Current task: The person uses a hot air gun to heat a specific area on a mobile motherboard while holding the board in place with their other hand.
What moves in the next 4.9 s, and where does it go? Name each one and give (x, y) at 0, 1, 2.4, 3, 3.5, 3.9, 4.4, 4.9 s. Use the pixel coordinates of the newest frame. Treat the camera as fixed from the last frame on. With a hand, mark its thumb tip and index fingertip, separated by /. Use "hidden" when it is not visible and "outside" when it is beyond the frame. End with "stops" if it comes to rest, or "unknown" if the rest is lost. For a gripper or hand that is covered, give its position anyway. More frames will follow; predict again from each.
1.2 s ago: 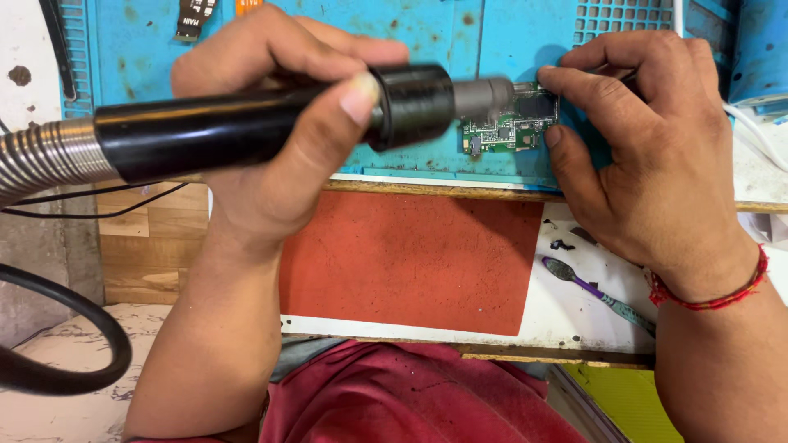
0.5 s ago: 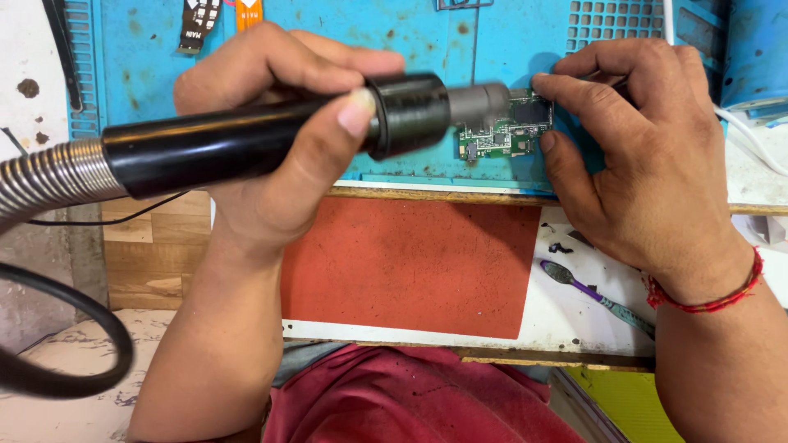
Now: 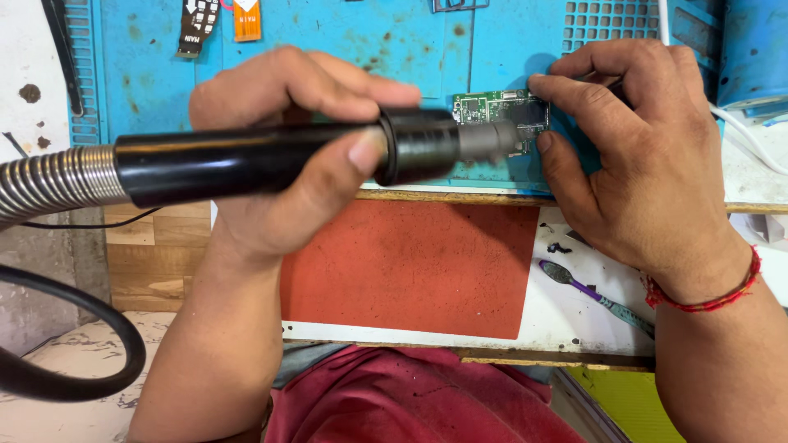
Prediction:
black hot air gun with metal nozzle: (308, 156) (299, 142) (312, 153) (313, 159) (314, 164) (315, 148) (305, 146) (293, 140)
left hand: (376, 137)/(356, 121) (356, 116)/(342, 111) (372, 127)/(349, 115) (372, 140)/(352, 123) (371, 136)/(352, 123) (378, 129)/(353, 114) (372, 122)/(350, 114) (351, 109)/(334, 107)

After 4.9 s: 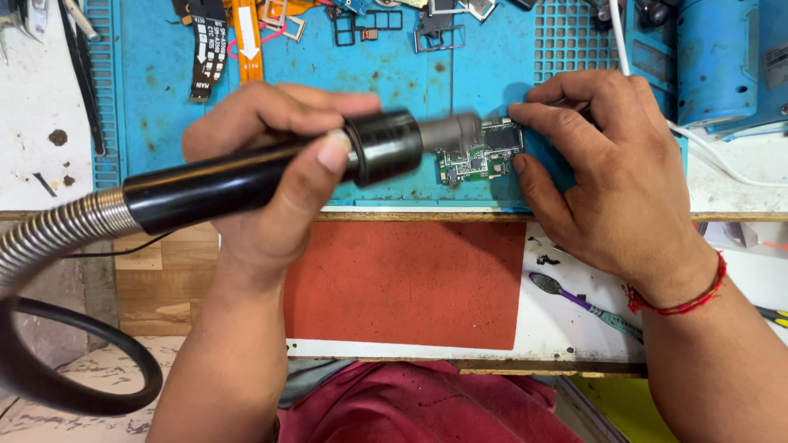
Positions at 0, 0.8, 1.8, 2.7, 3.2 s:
black hot air gun with metal nozzle: (295, 170) (298, 180) (301, 182) (305, 191) (319, 193)
left hand: (346, 142)/(331, 139) (338, 146)/(333, 149) (347, 144)/(334, 144) (354, 165)/(339, 153) (370, 162)/(349, 151)
right hand: (524, 159)/(520, 113) (510, 178)/(515, 108) (522, 183)/(524, 112) (532, 163)/(528, 114) (527, 159)/(530, 113)

